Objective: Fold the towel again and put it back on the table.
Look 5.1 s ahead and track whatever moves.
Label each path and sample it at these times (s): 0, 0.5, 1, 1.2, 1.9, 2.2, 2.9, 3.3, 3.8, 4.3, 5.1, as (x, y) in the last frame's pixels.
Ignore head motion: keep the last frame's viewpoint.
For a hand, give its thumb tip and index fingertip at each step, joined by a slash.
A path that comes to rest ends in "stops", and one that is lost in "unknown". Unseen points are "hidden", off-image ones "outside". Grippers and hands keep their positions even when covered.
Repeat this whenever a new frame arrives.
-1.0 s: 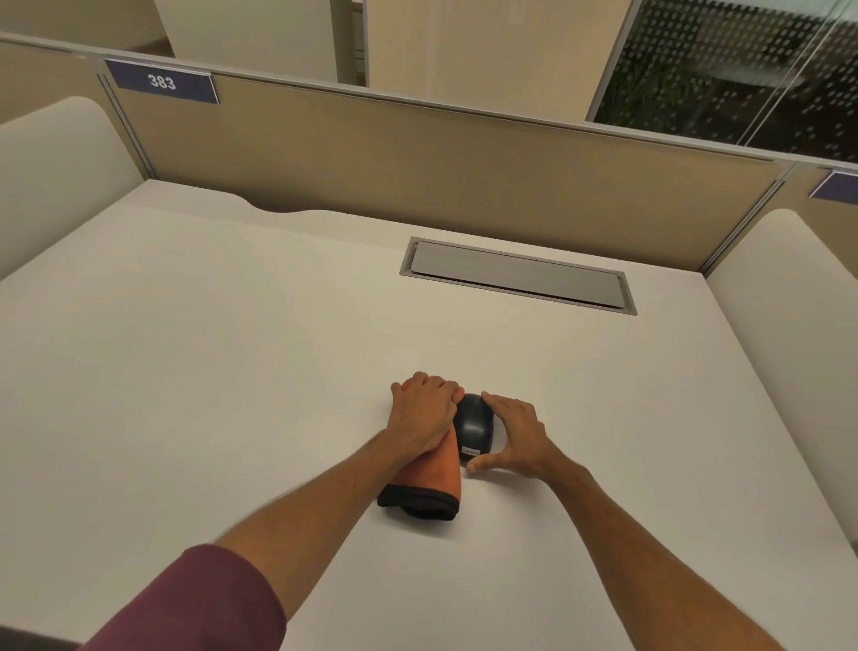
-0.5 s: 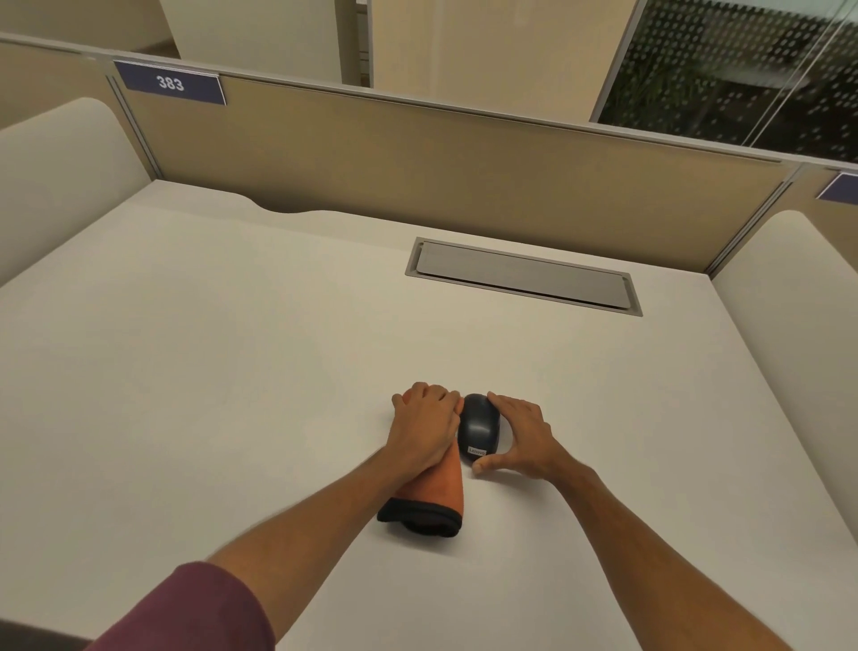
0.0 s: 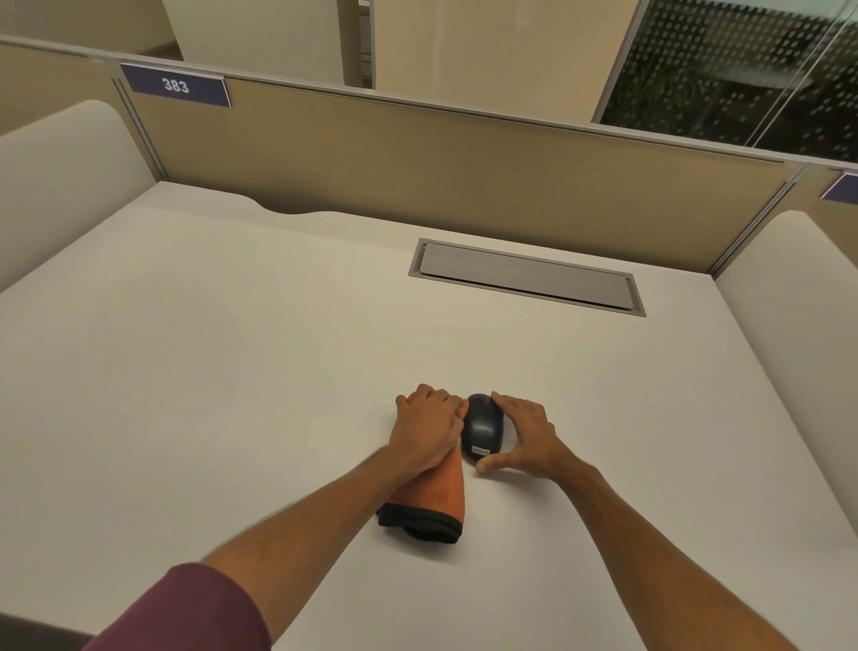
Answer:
orange towel with black trim: (432, 481) (420, 511) (422, 513) (415, 519) (440, 475) (449, 474) (445, 453) (447, 438) (446, 465) (446, 479) (443, 452)
left hand: (458, 406)/(458, 400) (461, 459)/(469, 436) (470, 459)/(479, 446) (471, 474)/(482, 459) (469, 403)/(472, 391) (485, 405)/(488, 389) (478, 379)/(479, 389) (487, 377)/(484, 387) (488, 390)/(489, 394) (487, 404)/(490, 402) (471, 376)/(477, 364)

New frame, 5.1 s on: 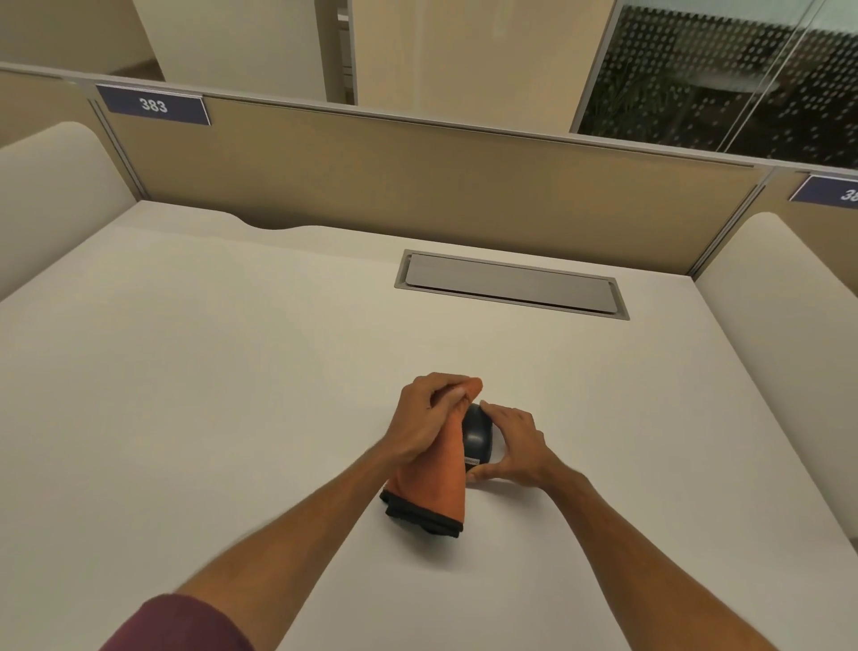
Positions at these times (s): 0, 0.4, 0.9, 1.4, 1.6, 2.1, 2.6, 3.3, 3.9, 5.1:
orange towel with black trim: (433, 466) (421, 455) (381, 418) (339, 367) (339, 339) (342, 310) (365, 300) (322, 300) (317, 262) (337, 282)
left hand: (458, 387)/(464, 375) (431, 372)/(440, 360) (388, 333)/(396, 317) (346, 327)/(331, 262) (331, 319)/(328, 272) (326, 275)/(312, 239) (341, 274)/(317, 240) (304, 245)/(300, 235) (264, 230)/(260, 204) (311, 234)/(304, 226)
right hand: (462, 473)/(481, 404) (464, 458)/(486, 387) (398, 343)/(404, 324) (364, 299)/(364, 292) (373, 282)/(376, 285) (373, 267)/(378, 243) (368, 253)/(366, 243) (395, 286)/(398, 276) (375, 230)/(369, 224) (376, 243)/(382, 238)

